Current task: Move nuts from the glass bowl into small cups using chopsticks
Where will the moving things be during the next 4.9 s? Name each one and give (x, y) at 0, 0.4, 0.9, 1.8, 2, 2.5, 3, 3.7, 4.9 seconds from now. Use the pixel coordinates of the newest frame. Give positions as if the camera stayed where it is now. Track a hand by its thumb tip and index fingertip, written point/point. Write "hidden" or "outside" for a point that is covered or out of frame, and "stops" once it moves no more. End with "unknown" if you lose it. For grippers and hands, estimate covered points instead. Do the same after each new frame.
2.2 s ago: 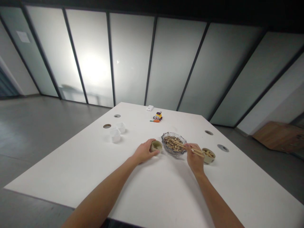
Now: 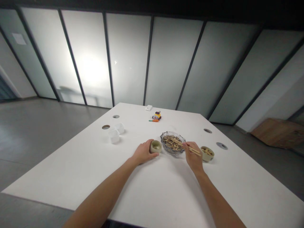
pair of wooden chopsticks: (187, 147) (186, 147) (186, 147) (191, 146) (192, 145) (187, 144) (189, 146) (185, 146) (183, 145)
right hand: (184, 143)/(182, 145) (183, 144)/(181, 145) (184, 144)/(181, 145) (190, 140)/(187, 143) (194, 139)/(191, 143) (191, 140)/(190, 143) (189, 140)/(186, 144) (183, 143)/(181, 145) (187, 142)/(184, 145)

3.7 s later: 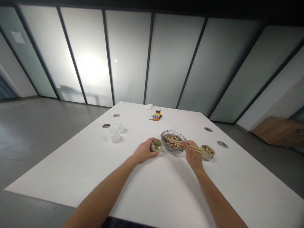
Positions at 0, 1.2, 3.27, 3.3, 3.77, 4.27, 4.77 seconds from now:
right hand: (184, 141)/(181, 144) (187, 141)/(184, 144) (185, 140)/(183, 141) (185, 140)/(183, 141) (183, 142)/(180, 143) (191, 139)/(187, 141) (187, 140)/(183, 143)

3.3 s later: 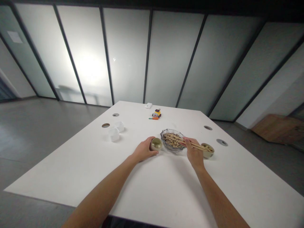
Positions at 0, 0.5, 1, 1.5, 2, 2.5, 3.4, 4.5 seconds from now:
right hand: (185, 139)/(183, 140) (182, 140)/(180, 142) (191, 137)/(187, 140) (187, 138)/(183, 142) (184, 140)/(181, 140) (180, 141)/(177, 142) (192, 137)/(188, 140) (189, 138)/(186, 141)

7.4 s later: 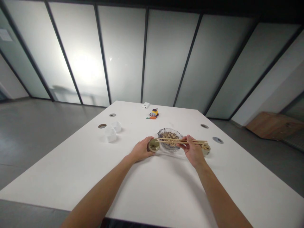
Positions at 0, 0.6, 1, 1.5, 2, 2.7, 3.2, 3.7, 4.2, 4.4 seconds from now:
right hand: (188, 136)/(185, 139) (179, 139)/(177, 143) (179, 139)/(177, 143) (190, 135)/(186, 139) (181, 138)/(179, 142) (183, 137)/(181, 140) (187, 135)/(185, 139) (179, 139)/(177, 140) (179, 139)/(177, 142) (184, 136)/(182, 139)

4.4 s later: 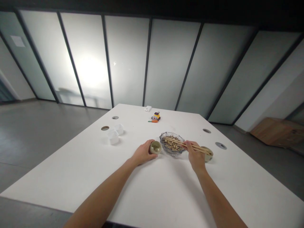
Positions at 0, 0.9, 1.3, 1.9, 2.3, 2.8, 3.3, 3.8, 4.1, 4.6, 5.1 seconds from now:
pair of wooden chopsticks: (188, 146) (186, 146) (181, 147) (182, 148) (189, 146) (188, 146) (181, 148) (182, 148) (181, 148) (190, 144) (181, 147)
right hand: (186, 141)/(183, 143) (184, 142)/(182, 144) (179, 145)/(177, 146) (180, 144)/(177, 146) (187, 141)/(184, 143) (186, 141)/(183, 143) (178, 144)/(176, 146) (179, 144)/(176, 147) (179, 145)/(176, 146) (191, 140)/(187, 142) (184, 142)/(180, 146)

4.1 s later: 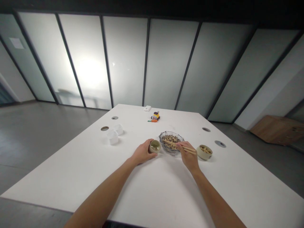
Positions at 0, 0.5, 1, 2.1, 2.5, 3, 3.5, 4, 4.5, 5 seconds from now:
pair of wooden chopsticks: (181, 147) (189, 142) (180, 146) (188, 142) (187, 144) (182, 145) (184, 145) (182, 146) (188, 143) (187, 142)
right hand: (178, 144)/(175, 146) (190, 139)/(186, 141) (183, 141)/(179, 145) (191, 138)/(188, 142) (185, 139)/(184, 140) (180, 142)/(178, 143) (183, 141)/(180, 144) (181, 143)/(178, 145) (189, 138)/(185, 141) (192, 138)/(189, 141)

